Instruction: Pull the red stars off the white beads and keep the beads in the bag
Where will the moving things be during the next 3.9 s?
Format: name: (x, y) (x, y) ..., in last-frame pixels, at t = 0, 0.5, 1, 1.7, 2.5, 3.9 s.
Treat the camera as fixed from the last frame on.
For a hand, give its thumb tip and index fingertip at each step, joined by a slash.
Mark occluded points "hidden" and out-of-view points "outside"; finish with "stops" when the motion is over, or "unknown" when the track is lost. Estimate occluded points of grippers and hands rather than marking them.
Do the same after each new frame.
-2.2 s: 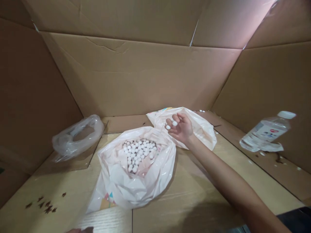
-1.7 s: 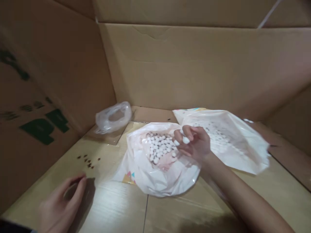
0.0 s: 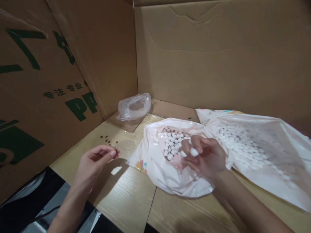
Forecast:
bunch of white beads on stems: (190, 150) (190, 157) (186, 165) (184, 168) (183, 172) (184, 159)
small red star: (118, 152) (174, 174) (180, 172) (179, 169) (181, 173) hidden
left hand: (116, 152)/(114, 151) (172, 177)/(171, 174) (179, 175)/(173, 168) (178, 175)/(177, 164) (180, 175)/(183, 170) (108, 149)/(110, 146)
right hand: (201, 139)/(201, 154) (195, 147)/(193, 162) (193, 155)/(190, 169) (188, 163)/(187, 176) (185, 171)/(184, 181) (191, 152)/(190, 165)

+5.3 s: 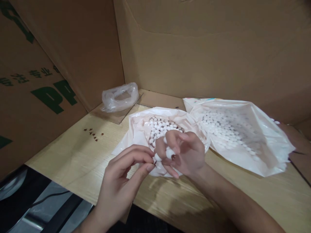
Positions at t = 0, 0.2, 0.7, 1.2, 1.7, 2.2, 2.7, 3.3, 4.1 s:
bunch of white beads on stems: (165, 152) (165, 152) (164, 155) (164, 158) (162, 161) (163, 161) (160, 163) (168, 139) (171, 132)
small red star: (173, 157) (173, 157) (172, 160) (172, 164) (168, 168) (169, 168) (166, 171) (169, 141) (167, 129)
left hand: (150, 164)/(153, 167) (149, 165)/(154, 161) (149, 166)/(156, 160) (149, 167)/(154, 161) (149, 166)/(154, 162) (148, 168)/(154, 159) (148, 167)/(155, 159) (106, 144)/(104, 139) (113, 148)/(111, 148)
right hand: (179, 133)/(181, 156) (178, 135)/(181, 157) (178, 136)/(180, 158) (175, 140)/(179, 163) (175, 146)/(176, 170) (177, 146)/(175, 171) (172, 150)/(172, 172) (179, 129)/(175, 144) (182, 122)/(174, 130)

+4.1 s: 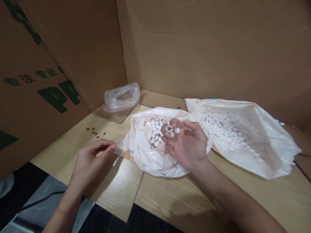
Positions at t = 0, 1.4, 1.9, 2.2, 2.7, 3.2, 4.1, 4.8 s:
bunch of white beads on stems: (173, 131) (180, 139) (176, 143) (175, 144) (175, 145) (175, 146) (173, 150) (173, 149)
small red star: (169, 129) (175, 134) (158, 144) (157, 143) (157, 144) (155, 144) (155, 148) (155, 148)
small red star: (116, 145) (168, 155) (175, 150) (176, 149) (175, 149) (174, 149) hidden hidden
left hand: (115, 147)/(113, 146) (167, 157)/(169, 155) (170, 156)/(175, 151) (170, 153)/(174, 149) (168, 154)/(172, 151) (168, 153)/(169, 153) (169, 151)/(151, 160) (169, 150)/(149, 155)
right hand: (184, 122)/(176, 130) (197, 124)/(182, 136) (187, 126)/(163, 142) (183, 130)/(161, 145) (182, 132)/(161, 146) (180, 133)/(160, 147) (180, 142)/(158, 151) (183, 139)/(160, 149)

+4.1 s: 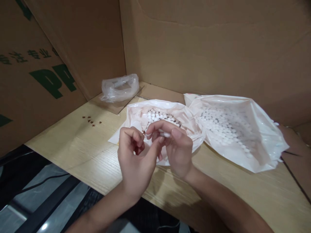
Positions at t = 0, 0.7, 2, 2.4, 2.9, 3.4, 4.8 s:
bunch of white beads on stems: (162, 135) (162, 134) (164, 122) (161, 129) (164, 135) (163, 135) (159, 137)
small red star: (144, 133) (145, 132) hidden (147, 123) (145, 129) (144, 131) (140, 135)
small red star: hidden hidden (100, 127) (156, 142) (162, 142) (161, 141) hidden
left hand: (159, 138)/(140, 145) (160, 138)/(140, 140) (103, 128)/(101, 130) (157, 144)/(157, 146) (161, 145)/(160, 147) (161, 146)/(160, 150) (159, 145)/(142, 155)
right hand: (169, 126)/(148, 137) (172, 124)/(150, 135) (175, 107)/(159, 118) (170, 118)/(150, 127) (170, 130)/(149, 135) (169, 135)/(148, 138) (168, 144)/(145, 143)

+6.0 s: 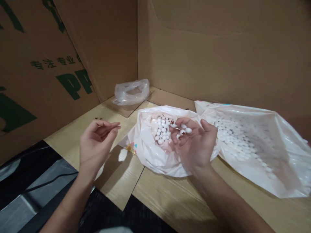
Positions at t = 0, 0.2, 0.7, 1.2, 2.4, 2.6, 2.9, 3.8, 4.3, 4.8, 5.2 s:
bunch of white beads on stems: (183, 130) (184, 128) (181, 126) (178, 127) (175, 131) (175, 131) (175, 133) (174, 134) (174, 134) stops
small red star: hidden hidden (100, 123) (104, 122) (174, 131) (173, 130) (173, 132) hidden hidden hidden hidden
left hand: (119, 128)/(110, 128) (104, 125)/(102, 125) (99, 125)/(102, 122) (105, 121)/(104, 122) (170, 133)/(179, 125) (169, 133)/(176, 125) (167, 135)/(173, 129) (170, 136)/(169, 115) (170, 137)/(169, 118) (170, 136)/(168, 122) (169, 136)/(168, 118)
right hand: (200, 118)/(177, 124) (197, 116)/(178, 121) (194, 116)/(179, 120) (191, 115)/(175, 120) (182, 117)/(165, 124) (180, 117)/(163, 124) (180, 120)/(162, 127) (178, 121)/(161, 131) (178, 122)/(161, 133) (176, 124)/(159, 134) (175, 124)/(159, 135)

